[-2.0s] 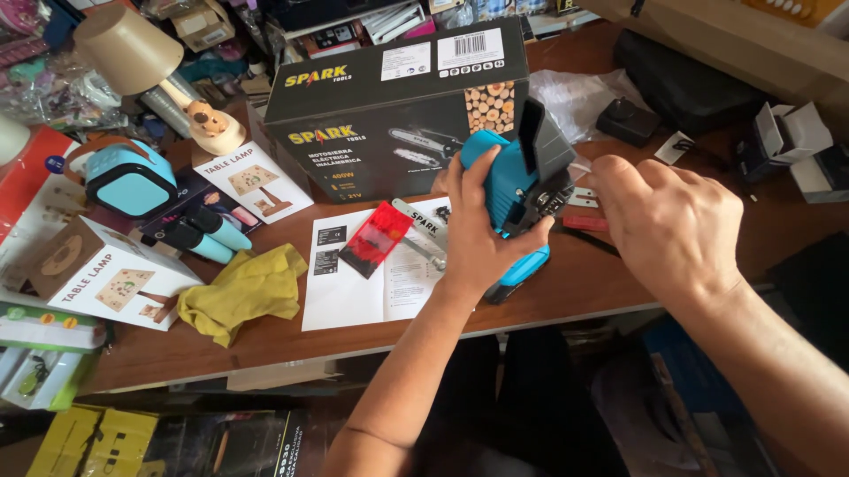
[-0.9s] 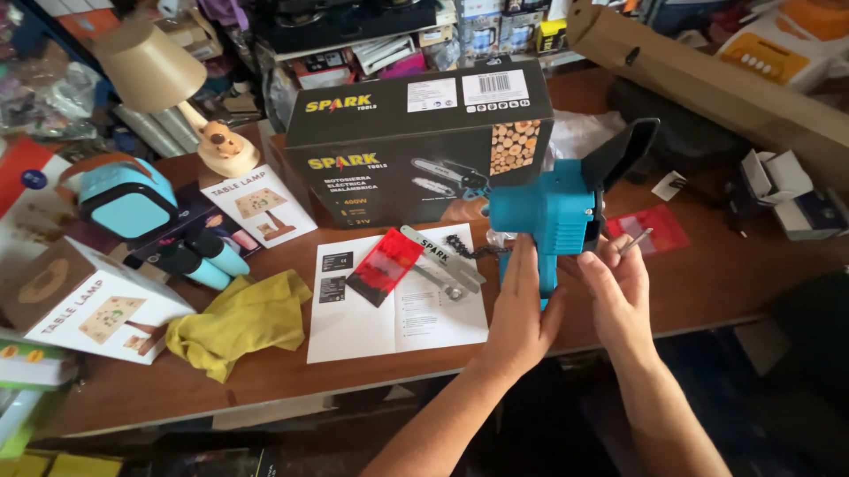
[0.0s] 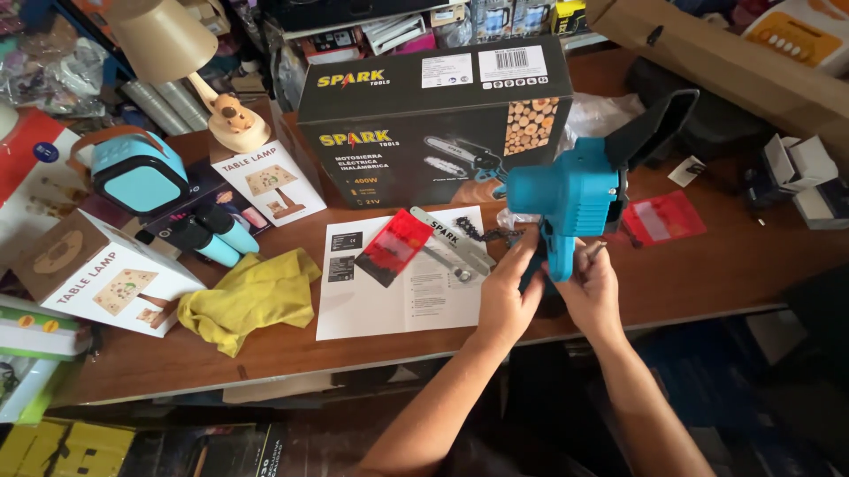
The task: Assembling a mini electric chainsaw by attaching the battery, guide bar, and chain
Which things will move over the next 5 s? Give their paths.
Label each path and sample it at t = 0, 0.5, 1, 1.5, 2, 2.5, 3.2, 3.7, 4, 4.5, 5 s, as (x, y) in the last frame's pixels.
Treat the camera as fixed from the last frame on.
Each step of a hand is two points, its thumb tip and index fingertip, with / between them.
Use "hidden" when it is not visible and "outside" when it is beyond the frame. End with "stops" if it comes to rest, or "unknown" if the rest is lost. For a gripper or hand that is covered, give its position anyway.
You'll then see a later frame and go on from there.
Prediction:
teal and black mini chainsaw body: (568, 196) (601, 204) (598, 205) (631, 209) (638, 209) (634, 201) (638, 203) (611, 202) (608, 204) (575, 204) (558, 197)
small thin metal screwdriver: (594, 249) (618, 270) (650, 298) (699, 265) (733, 231) (725, 223) (686, 249) (665, 264) (653, 272) (632, 275) (638, 278)
left hand: (542, 269)/(539, 233) (552, 275)/(563, 245) (572, 287)/(578, 238) (578, 271)/(585, 244) (597, 282)/(578, 233) (627, 255)/(604, 183) (644, 289)/(616, 225) (603, 233)/(594, 213) (614, 223)/(595, 217) (575, 222)/(563, 218) (558, 214)/(545, 197)
right hand: (554, 263)/(587, 269) (563, 269)/(594, 252) (592, 299)/(631, 311) (618, 255)/(674, 276) (654, 244)/(700, 249) (649, 243)/(693, 245) (621, 302)/(641, 318) (632, 286)/(666, 301) (596, 285)/(642, 286) (587, 300)/(632, 292) (603, 294)/(638, 294)

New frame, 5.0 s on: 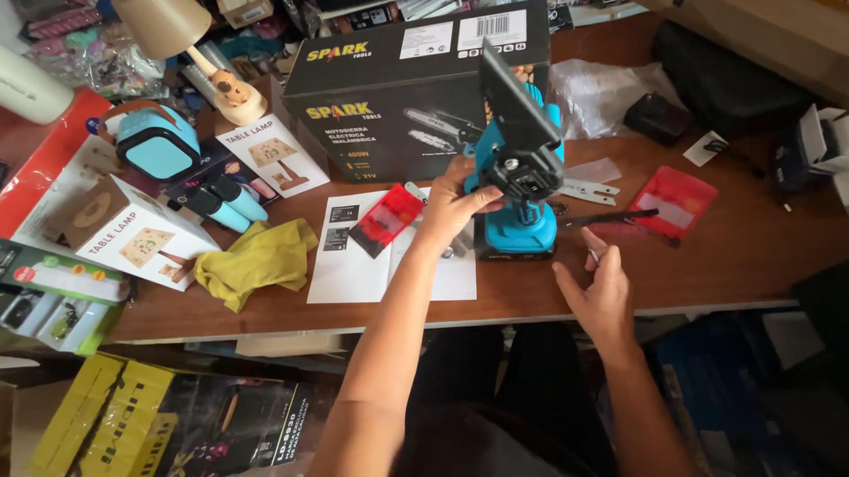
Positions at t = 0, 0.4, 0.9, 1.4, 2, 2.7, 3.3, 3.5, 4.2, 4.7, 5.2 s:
teal and black mini chainsaw body: (517, 172) (518, 177) (518, 175) (540, 183) (538, 171) stops
silver SPARK guide bar: (417, 193) (417, 193) (417, 193) (417, 193) (417, 193) (417, 193) (417, 193) (391, 230) (412, 226) (418, 208) (406, 240)
black saw chain loop: (446, 207) (446, 207) (446, 207) (446, 207) (446, 207) (435, 187) (363, 202) (337, 207) (337, 196) (351, 195) (347, 228)
small thin metal screwdriver: (593, 256) (588, 254) (564, 247) (625, 228) (678, 212) hidden hidden hidden hidden hidden hidden
left hand: (504, 187)/(496, 171) (503, 195)/(497, 175) (504, 198)/(498, 181) (527, 198)/(519, 184) (452, 201)/(455, 209) (430, 172)/(437, 179) (373, 175)/(378, 175) (350, 175)/(354, 162) (347, 169)/(360, 157) (364, 184)/(374, 166) (361, 203)/(368, 177)
right hand: (557, 270)/(590, 271) (564, 264)/(586, 271) (540, 243)/(560, 258) (542, 255)/(582, 245) (678, 228)/(681, 232) (643, 210)/(656, 193) (425, 252)/(428, 232) (428, 253)/(437, 223) (449, 236)/(455, 217) (473, 242)/(477, 231) (429, 290)/(432, 270)

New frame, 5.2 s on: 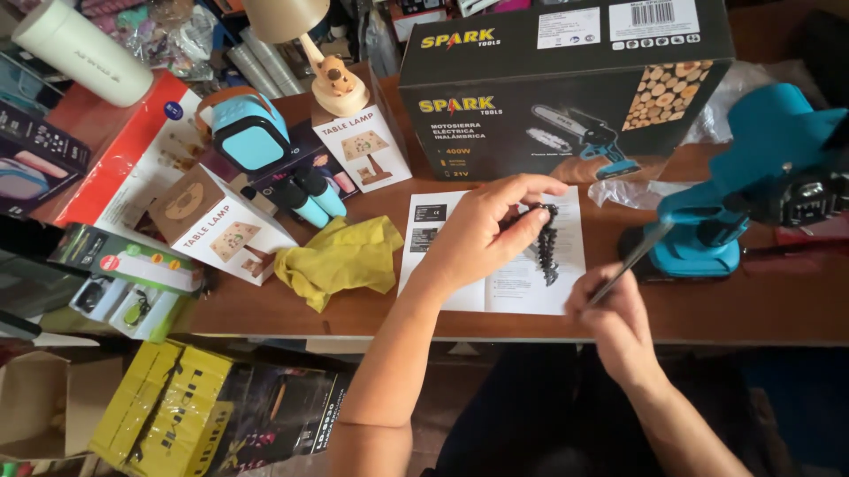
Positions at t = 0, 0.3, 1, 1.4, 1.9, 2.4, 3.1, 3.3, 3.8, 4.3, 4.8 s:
silver SPARK guide bar: (629, 262) (629, 253) (683, 277) (730, 268) (631, 327) (676, 320) (760, 316) (691, 301) (626, 296) (613, 315) (618, 310)
black saw chain loop: (547, 242) (561, 262) (579, 308) (580, 314) (568, 316) (575, 310) (582, 289) (569, 288) (548, 264) (554, 291) (583, 309)
left hand: (548, 213)/(565, 184) (564, 232)/(582, 223) (557, 302)/(549, 289) (544, 317)/(560, 313) (561, 297)/(564, 281) (564, 287)/(551, 276) (507, 255)/(509, 250) (499, 250)/(502, 248) (504, 224)/(503, 210) (574, 242)/(562, 223) (617, 244)/(612, 230)
right hand: (581, 307)/(581, 285) (565, 267)/(578, 249) (625, 282)/(626, 272) (660, 277)/(655, 282) (588, 339)/(582, 338) (612, 323)/(605, 330) (681, 299)/(675, 305) (645, 294)/(631, 303) (588, 319)/(595, 312) (618, 353)/(638, 284) (606, 347)/(637, 307)

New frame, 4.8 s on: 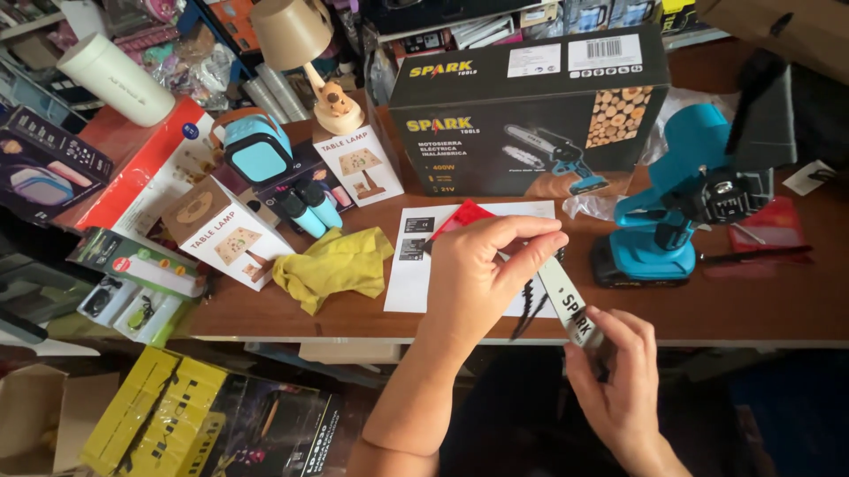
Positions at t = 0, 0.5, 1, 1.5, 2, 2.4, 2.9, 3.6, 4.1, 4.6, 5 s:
silver SPARK guide bar: (568, 302) (573, 302) (570, 301) (572, 296) (568, 302) (560, 313) (549, 335) (542, 326) (547, 325) (554, 319) (549, 313)
black saw chain loop: (533, 298) (551, 292) (536, 313) (540, 310) (544, 296) (536, 308) (559, 290) (582, 293) (579, 293) (572, 298) (535, 309)
left hand: (560, 241)/(556, 228) (563, 280)/(562, 245) (555, 276)/(559, 253) (549, 271)/(555, 245) (549, 275)/(555, 244) (547, 279)/(550, 254) (549, 293)/(556, 261) (558, 295)/(559, 265) (555, 291)/(554, 257) (543, 281)/(538, 250) (540, 274)/(526, 252)
right hand: (572, 349)/(598, 310) (571, 346)/(600, 311) (565, 339)/(595, 305) (564, 335)/(596, 300) (552, 335)/(586, 305) (541, 336)/(577, 317) (582, 325)/(574, 291) (621, 310)/(612, 304) (600, 315)/(594, 305) (583, 316)/(585, 291) (566, 323)/(577, 298)

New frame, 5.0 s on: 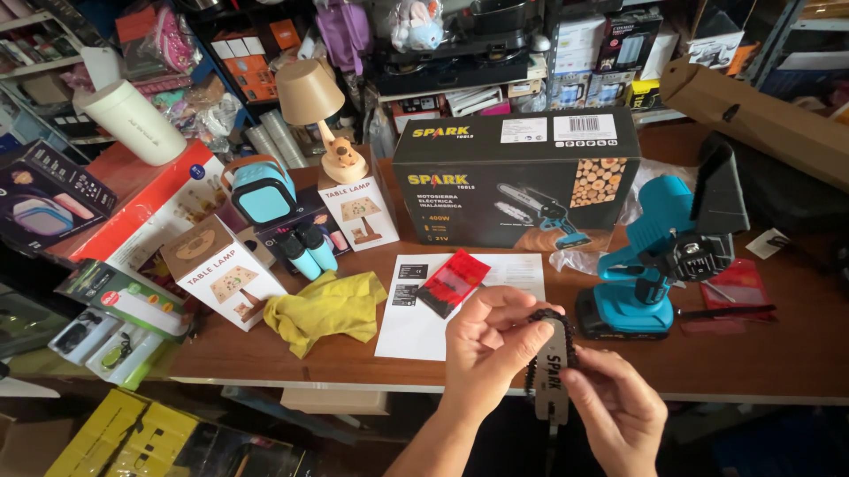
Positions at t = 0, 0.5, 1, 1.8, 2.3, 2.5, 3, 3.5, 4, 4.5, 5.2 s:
silver SPARK guide bar: (552, 367) (542, 362) (566, 353) (587, 346) (586, 345) (586, 345) (585, 345) (585, 343) (590, 336) (594, 334) (604, 330)
black saw chain loop: (539, 363) (558, 347) (539, 356) (570, 338) (563, 335) (560, 334) (560, 334) (567, 336) (573, 336) (580, 334) (590, 333)
left hand: (546, 329)/(532, 307) (548, 325)/(537, 308) (553, 326)/(547, 292) (573, 355)/(569, 324) (565, 349)/(560, 318) (563, 345)/(557, 319) (561, 344)/(558, 320) (566, 348)/(562, 332) (568, 360)/(566, 329) (575, 360)/(572, 332) (573, 371)/(570, 346)
right hand: (566, 378)/(576, 354) (552, 379)/(567, 350) (572, 375)/(588, 338) (592, 365)/(610, 327) (590, 362)/(608, 326) (592, 360)/(609, 325) (590, 362)/(606, 326) (591, 361)/(607, 325) (597, 355)/(613, 321) (601, 354)/(617, 319) (609, 358)/(629, 326)

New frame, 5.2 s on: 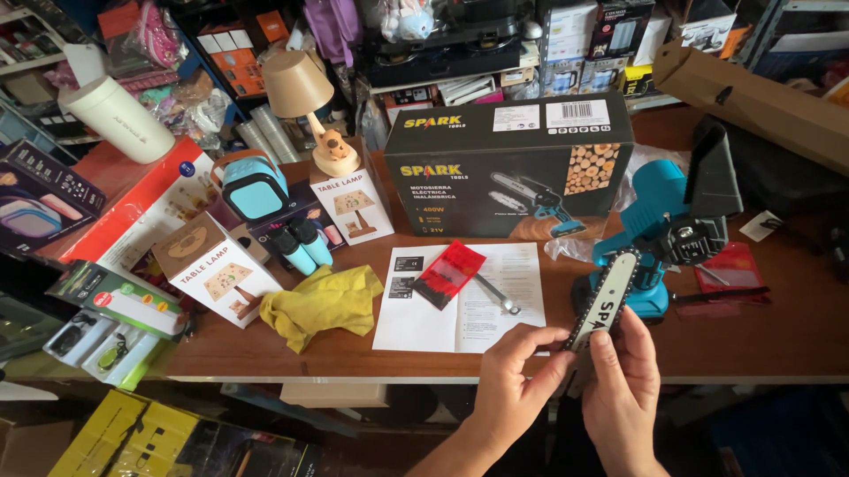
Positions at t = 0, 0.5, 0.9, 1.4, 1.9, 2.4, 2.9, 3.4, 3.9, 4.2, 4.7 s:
silver SPARK guide bar: (600, 315) (611, 317) (626, 312) (615, 311) (613, 308) (553, 285) (558, 287) (556, 291) (549, 277) stops
black saw chain loop: (585, 318) (599, 317) (614, 311) (603, 314) (601, 313) (551, 293) (555, 294) (554, 296) (546, 283) stops
left hand: (569, 356)/(565, 332) (568, 378)/(575, 330) (564, 378)/(570, 343) (563, 369)/(561, 358) (571, 381)/(571, 374) (537, 357)/(538, 344) (542, 361)/(543, 352) (544, 362)/(546, 356) (536, 352)/(540, 344) stops
right hand: (605, 342)/(625, 310) (615, 341)/(638, 311) (628, 335)/(652, 305) (618, 335)/(644, 306) (618, 332)/(643, 303) (583, 333)/(590, 306) (581, 335)/(583, 310) (577, 343)/(585, 295) (571, 349)/(586, 308) (575, 346)/(573, 311) (568, 353)/(574, 317)

